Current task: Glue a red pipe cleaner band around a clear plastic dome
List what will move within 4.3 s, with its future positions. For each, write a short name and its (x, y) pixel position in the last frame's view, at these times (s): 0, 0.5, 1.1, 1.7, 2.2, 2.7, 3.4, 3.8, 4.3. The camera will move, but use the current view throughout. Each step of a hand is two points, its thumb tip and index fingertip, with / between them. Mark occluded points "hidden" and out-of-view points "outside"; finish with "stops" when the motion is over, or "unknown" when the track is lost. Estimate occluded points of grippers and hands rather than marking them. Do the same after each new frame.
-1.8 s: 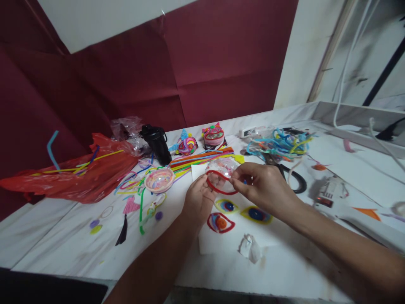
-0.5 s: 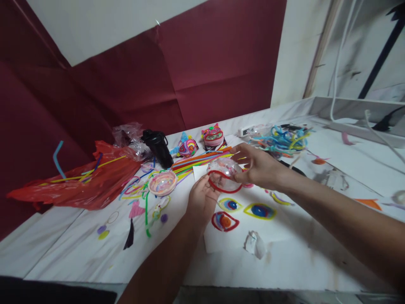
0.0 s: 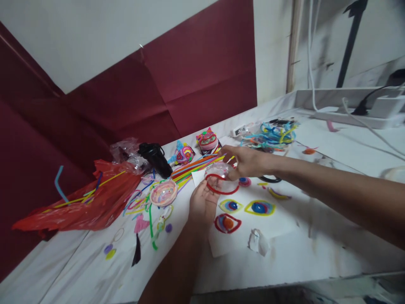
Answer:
clear plastic dome with red pipe cleaner band: (221, 177) (220, 180) (221, 181) (222, 182) (222, 183) (222, 184) (218, 184) (219, 184) (218, 187)
left hand: (206, 181)/(206, 177) (207, 181)/(205, 175) (208, 181)/(206, 175) (208, 181)/(209, 177) (208, 182)/(208, 178) (208, 182)/(208, 176) (208, 183)/(206, 178) (209, 186)/(208, 184) (210, 192)/(209, 190)
right hand: (227, 177)/(218, 159) (224, 177)/(209, 178) (225, 181)/(214, 182) (225, 182)/(215, 181) (225, 184)/(212, 181) (224, 183)/(212, 181) (220, 182)/(209, 182) (223, 180)/(210, 183) (222, 184)/(208, 187)

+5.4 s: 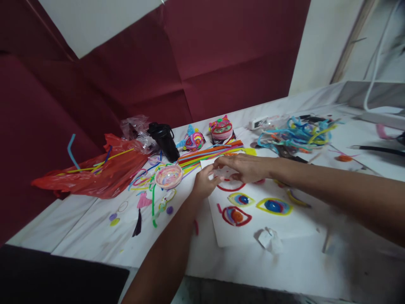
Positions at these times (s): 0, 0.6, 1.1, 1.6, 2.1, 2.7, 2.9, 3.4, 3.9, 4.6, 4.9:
right hand: (233, 177)/(217, 169) (231, 177)/(218, 166) (230, 173)/(221, 164) (235, 176)/(226, 164) (234, 176)/(224, 165) (236, 172)/(229, 165) (234, 176)/(227, 168) stops

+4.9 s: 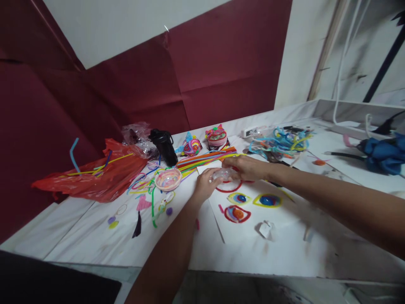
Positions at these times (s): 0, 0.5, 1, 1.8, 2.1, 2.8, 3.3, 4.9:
left hand: (221, 178)/(222, 170) (221, 178)/(222, 171) (222, 178)/(222, 172) (222, 178)/(223, 171) (219, 177)/(222, 171) (214, 173)/(218, 169) unknown
right hand: (231, 177)/(224, 171) (226, 179)/(222, 170) (230, 178)/(222, 173) (229, 178)/(223, 166) (235, 176)/(227, 166) (237, 174)/(227, 165) (268, 179)/(266, 183) (240, 178)/(230, 168)

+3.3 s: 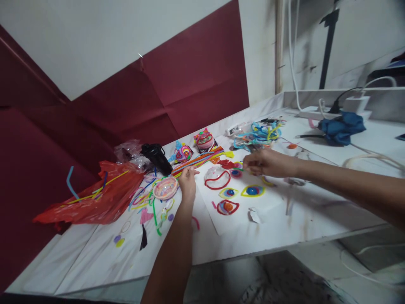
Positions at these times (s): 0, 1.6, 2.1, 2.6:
right hand: (249, 170)/(248, 174) (228, 174)/(219, 167) unknown

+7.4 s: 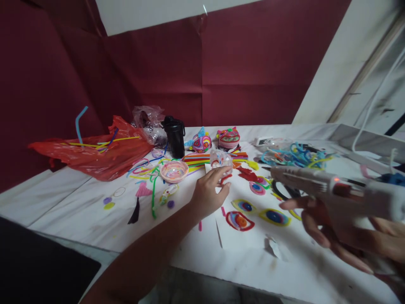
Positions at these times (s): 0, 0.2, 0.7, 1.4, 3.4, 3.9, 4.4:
white hot glue gun: (332, 193) (305, 196) (280, 199) (275, 197) stops
right hand: (322, 230)/(319, 225) (297, 220)/(298, 240) (278, 222)/(283, 235) (275, 219)/(278, 233) (274, 214)/(291, 236) (270, 216)/(284, 238) (274, 219)/(291, 243)

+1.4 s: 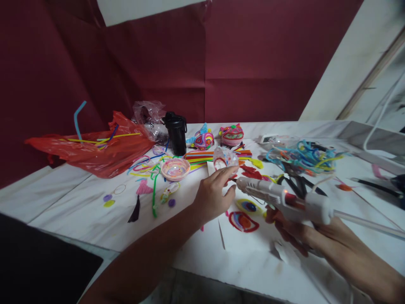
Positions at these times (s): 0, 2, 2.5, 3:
right hand: (284, 222)/(286, 237) (283, 217)/(300, 241) (278, 219)/(292, 242) (282, 222)/(300, 248)

